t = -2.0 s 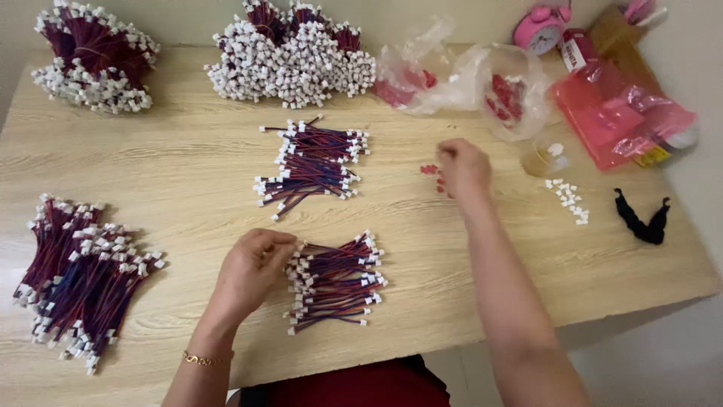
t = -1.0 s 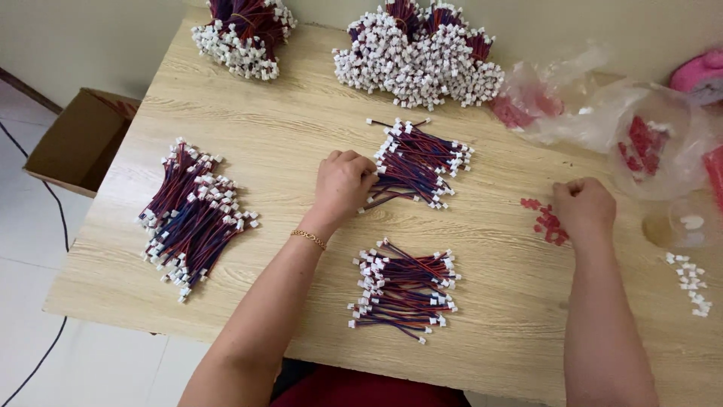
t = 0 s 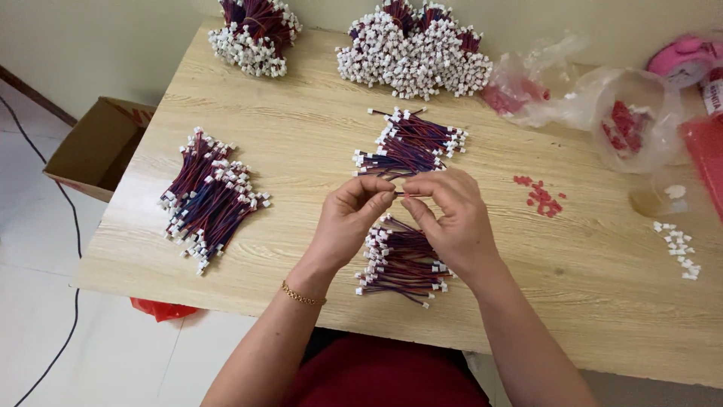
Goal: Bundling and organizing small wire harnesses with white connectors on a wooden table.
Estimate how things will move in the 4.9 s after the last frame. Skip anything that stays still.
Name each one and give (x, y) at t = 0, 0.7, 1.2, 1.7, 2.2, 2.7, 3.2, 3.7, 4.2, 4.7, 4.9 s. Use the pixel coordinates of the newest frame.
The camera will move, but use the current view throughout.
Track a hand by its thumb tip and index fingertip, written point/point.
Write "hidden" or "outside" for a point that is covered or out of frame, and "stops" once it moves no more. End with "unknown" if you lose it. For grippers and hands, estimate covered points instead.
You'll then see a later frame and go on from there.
red-blue wire harness with white connectors: (416, 194) (412, 200) (413, 203) (422, 217) (416, 227) (421, 223) (421, 223) (421, 223) hidden hidden hidden
red-blue wire harness with white connectors: hidden hidden hidden hidden hidden hidden (399, 168) (415, 196) (413, 203) (424, 208) (430, 213)
left hand: (391, 194)/(392, 185) (391, 206)/(388, 194) (397, 209)/(392, 190) (397, 214)/(393, 191) (388, 211)/(390, 196) (399, 162)/(396, 154) (375, 172)/(371, 160) (385, 191)/(387, 181) (388, 202)/(381, 183) (398, 206)/(392, 185) (401, 206)/(396, 188)
right hand: (403, 198)/(402, 189) (399, 203)/(399, 193) (400, 206)/(397, 199) (406, 213)/(399, 212) (403, 227)/(399, 223) (559, 218)/(560, 207) (564, 197)/(566, 195) (506, 189)/(506, 190) (397, 202)/(395, 196) (403, 210)/(410, 197) (404, 209)/(407, 201)

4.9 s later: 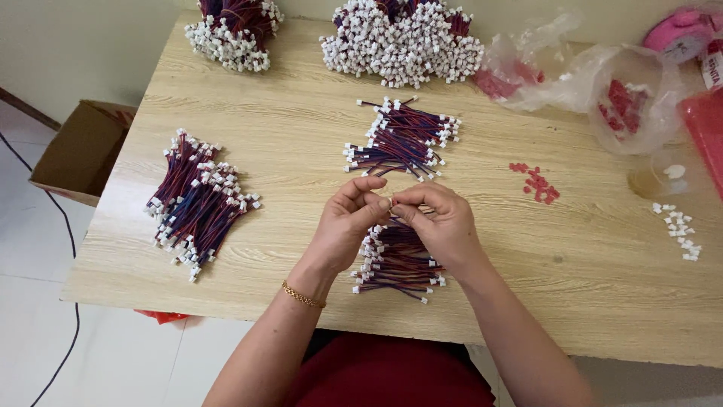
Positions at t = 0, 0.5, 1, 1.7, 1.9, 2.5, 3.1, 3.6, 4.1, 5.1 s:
red-blue wire harness with white connectors: hidden hidden hidden hidden (407, 112) (370, 203) (381, 212) (401, 212) (404, 216) (409, 230)
left hand: (387, 202)/(382, 183) (399, 226)/(398, 202) (364, 143)/(364, 132) (392, 131)/(392, 126) (384, 130)/(383, 124) (336, 217)/(338, 210) (346, 229)/(345, 216) (352, 223)/(353, 213) (364, 231)/(360, 211) (375, 240)/(371, 216)
right hand: (390, 206)/(393, 198) (398, 222)/(400, 214) (425, 216)/(419, 209) (559, 213)/(567, 205) (539, 201)/(542, 196) (551, 199)/(554, 200) (533, 204)/(535, 204) (432, 239)/(436, 224) (363, 231)/(366, 224) (378, 244)/(374, 239)

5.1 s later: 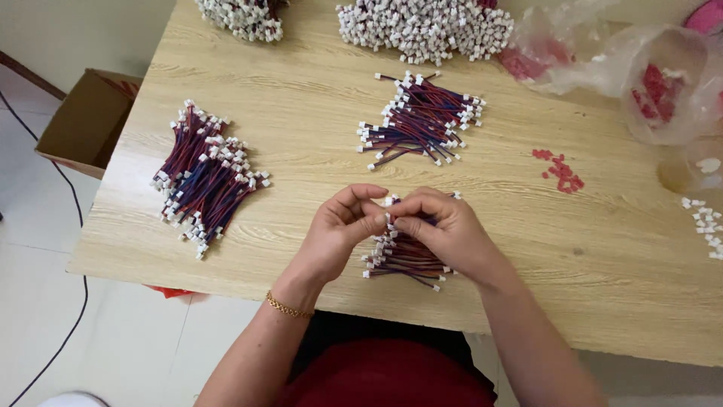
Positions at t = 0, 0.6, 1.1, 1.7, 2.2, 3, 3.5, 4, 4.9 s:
red-blue wire harness with white connectors: hidden hidden hidden hidden (410, 127) (450, 207) (444, 224) (436, 203) hidden
left hand: (387, 218)/(384, 193) (372, 138)/(375, 129) (399, 133)/(396, 128) (408, 131)/(406, 125) (401, 128)/(398, 120) (421, 193)/(417, 176) (419, 216)/(414, 188) (383, 151)/(393, 144) (401, 128)/(400, 124)
right hand: (392, 222)/(388, 216) (434, 207)/(431, 196) (581, 216)/(585, 205) (548, 175)/(554, 176) (517, 181)/(518, 169) (435, 200)/(434, 195) (428, 221)/(424, 215) (417, 205)/(410, 197) (544, 151)/(547, 151)

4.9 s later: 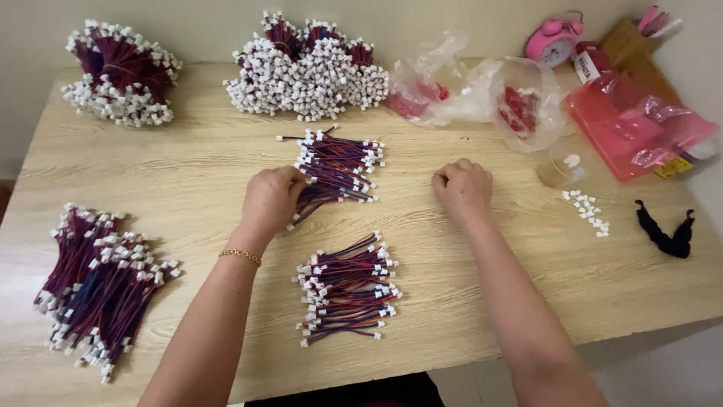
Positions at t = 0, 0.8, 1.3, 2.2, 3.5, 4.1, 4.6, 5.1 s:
red-blue wire harness with white connectors: hidden (292, 223) (326, 236) (336, 253) (339, 253) (337, 262) (346, 262) (340, 247)
left hand: (302, 186)/(301, 182) (265, 235)/(258, 228) (296, 242)/(295, 231) (307, 250)/(300, 234) (305, 252)/(300, 234) (309, 257)/(301, 237) (323, 284)/(321, 259) (285, 244)/(287, 238)
right hand: (436, 178)/(439, 177) (431, 194)/(430, 188) (351, 250)/(355, 241) (310, 258)/(307, 250) (313, 257)/(306, 247) (318, 261)/(310, 256) (322, 284)/(322, 280) (421, 235)/(426, 221)

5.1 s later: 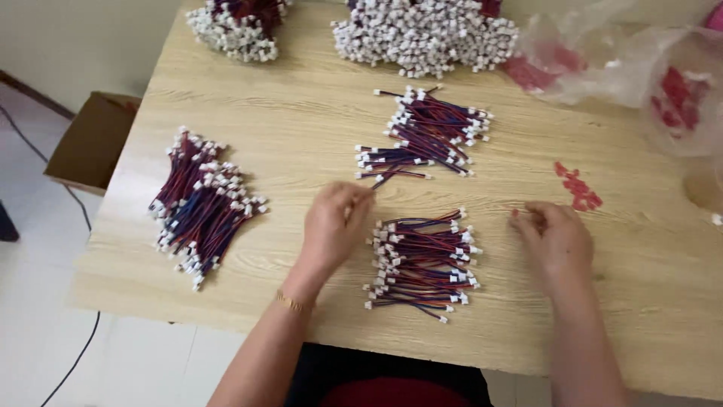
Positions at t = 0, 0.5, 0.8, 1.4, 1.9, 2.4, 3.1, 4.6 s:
red-blue wire harness with white connectors: (403, 173) (403, 173) (381, 170) (441, 194) (428, 227) (430, 235) (436, 231) hidden
red-blue wire harness with white connectors: (386, 177) (386, 177) (386, 177) (386, 177) (386, 177) (386, 177) (386, 177) (400, 186)
left hand: (371, 202)/(374, 195) (362, 176)/(359, 167) (360, 186)/(355, 178) (390, 206)/(389, 194) (402, 226)/(397, 203) (404, 229)/(400, 205) (381, 221)/(386, 198) (361, 200)/(364, 193)
right hand: (516, 224)/(526, 210) (514, 217)/(521, 208) (518, 213)/(521, 208) (414, 218)/(413, 207) (408, 223)/(403, 218) (415, 232)/(407, 227) (415, 222)/(410, 218) (532, 163)/(535, 156)

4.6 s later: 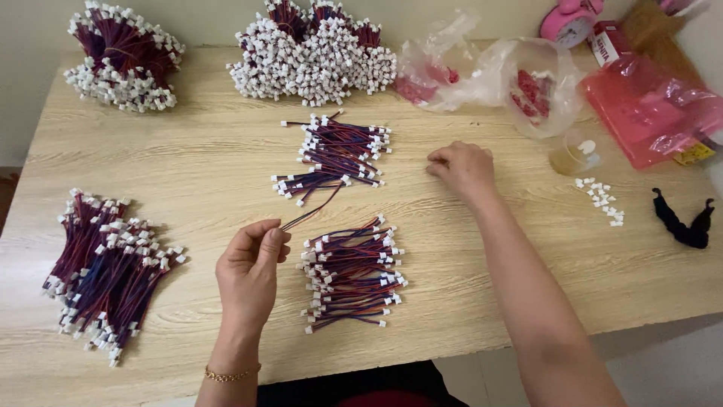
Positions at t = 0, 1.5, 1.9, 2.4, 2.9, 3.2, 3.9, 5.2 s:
red-blue wire harness with white connectors: (312, 210) (343, 237) (345, 238) (348, 251) (348, 232) hidden hidden hidden
left hand: (276, 231)/(278, 223) (312, 241)/(306, 224) (314, 243)/(308, 225) (330, 264)/(327, 240) (287, 199)/(287, 191) (289, 197)/(288, 192) (289, 196)/(288, 191) (298, 229)/(289, 214)
right hand: (431, 167)/(432, 160) (310, 249)/(305, 241) (317, 249)/(311, 244) (325, 264)/(326, 259) (386, 217)/(378, 212) (478, 175)/(478, 168) (461, 155)/(465, 157) (324, 244)/(322, 234)

